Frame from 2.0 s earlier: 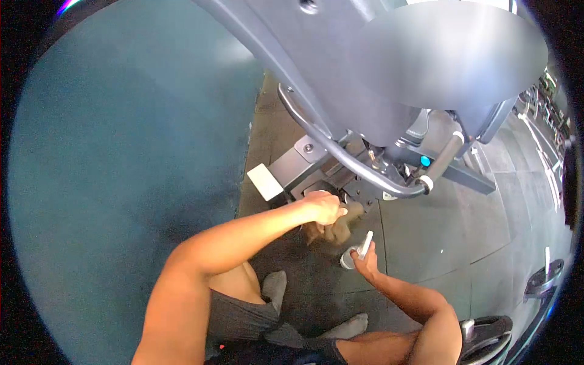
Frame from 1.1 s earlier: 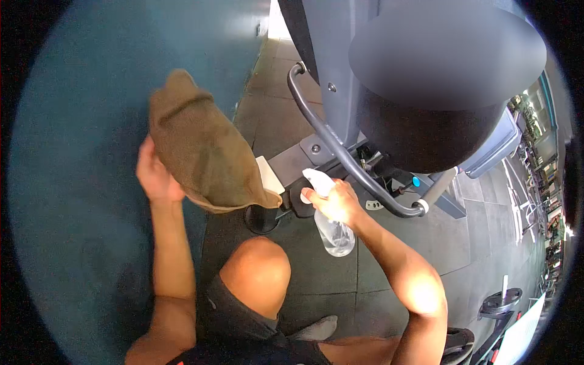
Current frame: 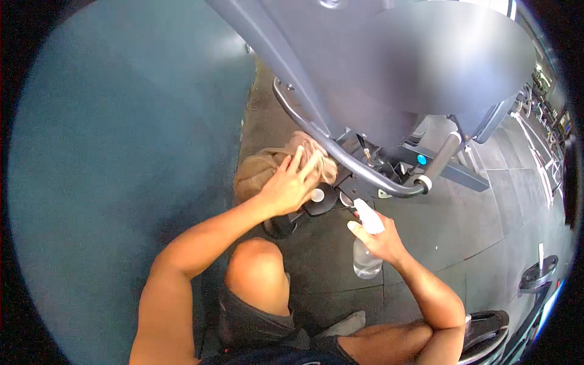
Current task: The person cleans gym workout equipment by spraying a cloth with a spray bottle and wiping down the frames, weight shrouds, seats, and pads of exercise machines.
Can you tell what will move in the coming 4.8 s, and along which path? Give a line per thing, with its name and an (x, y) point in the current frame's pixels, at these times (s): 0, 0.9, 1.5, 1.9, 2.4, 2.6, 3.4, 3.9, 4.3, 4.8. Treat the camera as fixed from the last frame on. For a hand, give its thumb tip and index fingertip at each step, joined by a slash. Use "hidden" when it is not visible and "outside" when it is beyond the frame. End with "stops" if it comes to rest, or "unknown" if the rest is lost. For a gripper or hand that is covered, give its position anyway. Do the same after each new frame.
brown cleaning cloth: (274, 166) (254, 163) (277, 176) (294, 178) (280, 188) (256, 193) (259, 208) (253, 200) (274, 160) (276, 120)
left hand: (313, 192)/(310, 172) (252, 136)/(249, 128) (286, 139)/(285, 143) (316, 149)/(295, 135) (268, 175)/(261, 160) (248, 213)/(245, 197) (255, 196)/(262, 192) (277, 208)/(262, 195) (316, 122)/(303, 108) (295, 93)/(278, 87)
right hand: (352, 226)/(358, 215) (366, 225)/(374, 221) (363, 225)/(372, 223) (364, 228)/(372, 224) (369, 233)/(377, 226) (369, 233)/(377, 226) (361, 235)/(367, 231) (364, 238)/(370, 232) (363, 233)/(368, 228) (368, 233)/(372, 228)

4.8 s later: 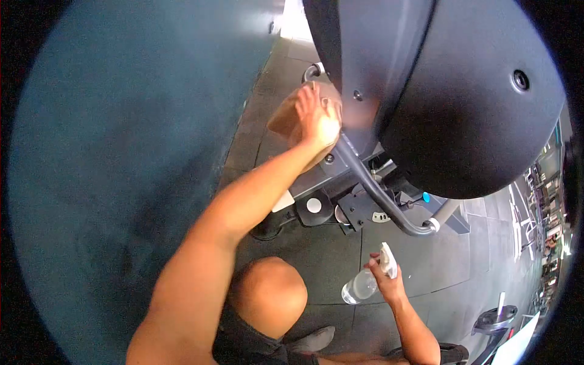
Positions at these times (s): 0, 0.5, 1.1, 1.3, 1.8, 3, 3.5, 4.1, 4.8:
brown cleaning cloth: (299, 117) (319, 91) (311, 135) (339, 165) (384, 202) (356, 93) outside hidden (324, 99)
clear spray bottle: (367, 279) (371, 276) (376, 275) (369, 276) (348, 296) (348, 284) (346, 275) (349, 271) (341, 279)
left hand: (331, 95)/(312, 81) (321, 72)/(307, 60) (349, 139)/(344, 143) (359, 191)/(361, 180) (400, 227)/(410, 215) (354, 54)/(342, 45) outside unknown
right hand: (369, 262)/(371, 256) (375, 260)/(376, 256) (378, 258)/(376, 249) (364, 262)/(362, 253) (335, 284)/(336, 277) (344, 269)/(343, 262) (343, 259)/(344, 254) (343, 256)/(342, 249) (337, 264)/(339, 255)

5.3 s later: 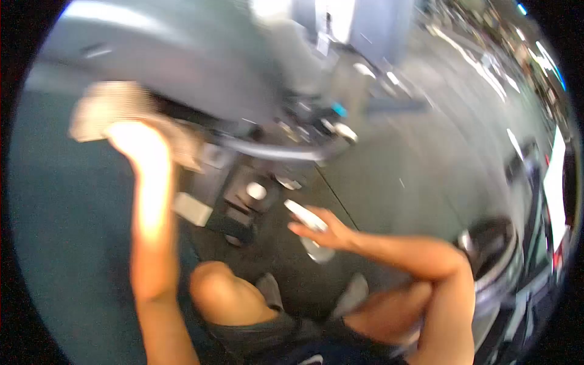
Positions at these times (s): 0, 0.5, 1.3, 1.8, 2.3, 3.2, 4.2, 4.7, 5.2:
brown cleaning cloth: (128, 114) (230, 156) (547, 121) hidden hidden hidden hidden hidden hidden
clear spray bottle: (313, 235) (327, 243) (521, 198) hidden hidden hidden hidden hidden hidden
left hand: (123, 93)/(136, 81) (219, 97)/(211, 89) (520, 49)/(518, 96) unknown
right hand: (292, 230)/(296, 221) (301, 234)/(304, 227) (509, 156)/(501, 163) unknown

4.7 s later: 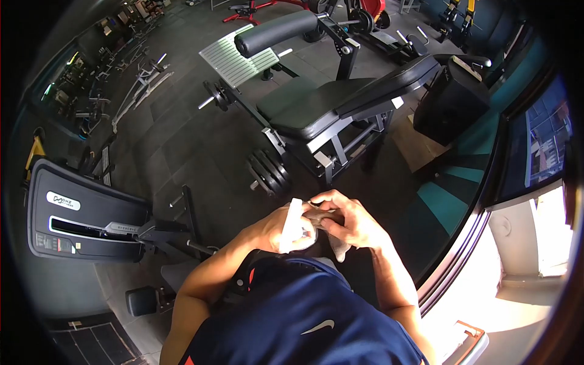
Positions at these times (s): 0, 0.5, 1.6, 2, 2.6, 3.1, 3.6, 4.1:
brown cleaning cloth: (328, 224) (321, 234) (331, 228) (325, 213) (350, 145) (337, 143) (358, 142) (419, 99)
clear spray bottle: (297, 230) (280, 222) (304, 214) (311, 235) (240, 213) (229, 178) (240, 169) (274, 162)
left hand: (309, 242)/(307, 235) (293, 232)/(291, 229) (313, 209)/(309, 207) (314, 246)/(319, 240) (245, 218)/(248, 214) (231, 184)/(236, 180) (243, 177)/(248, 174) (281, 167)/(280, 164)
right hand: (323, 226)/(315, 203) (347, 244)/(348, 240) (346, 239)/(344, 239) (332, 215)/(327, 214) (327, 147)/(331, 146) (325, 129)/(330, 130) (355, 135)/(354, 134) (417, 80)/(415, 79)

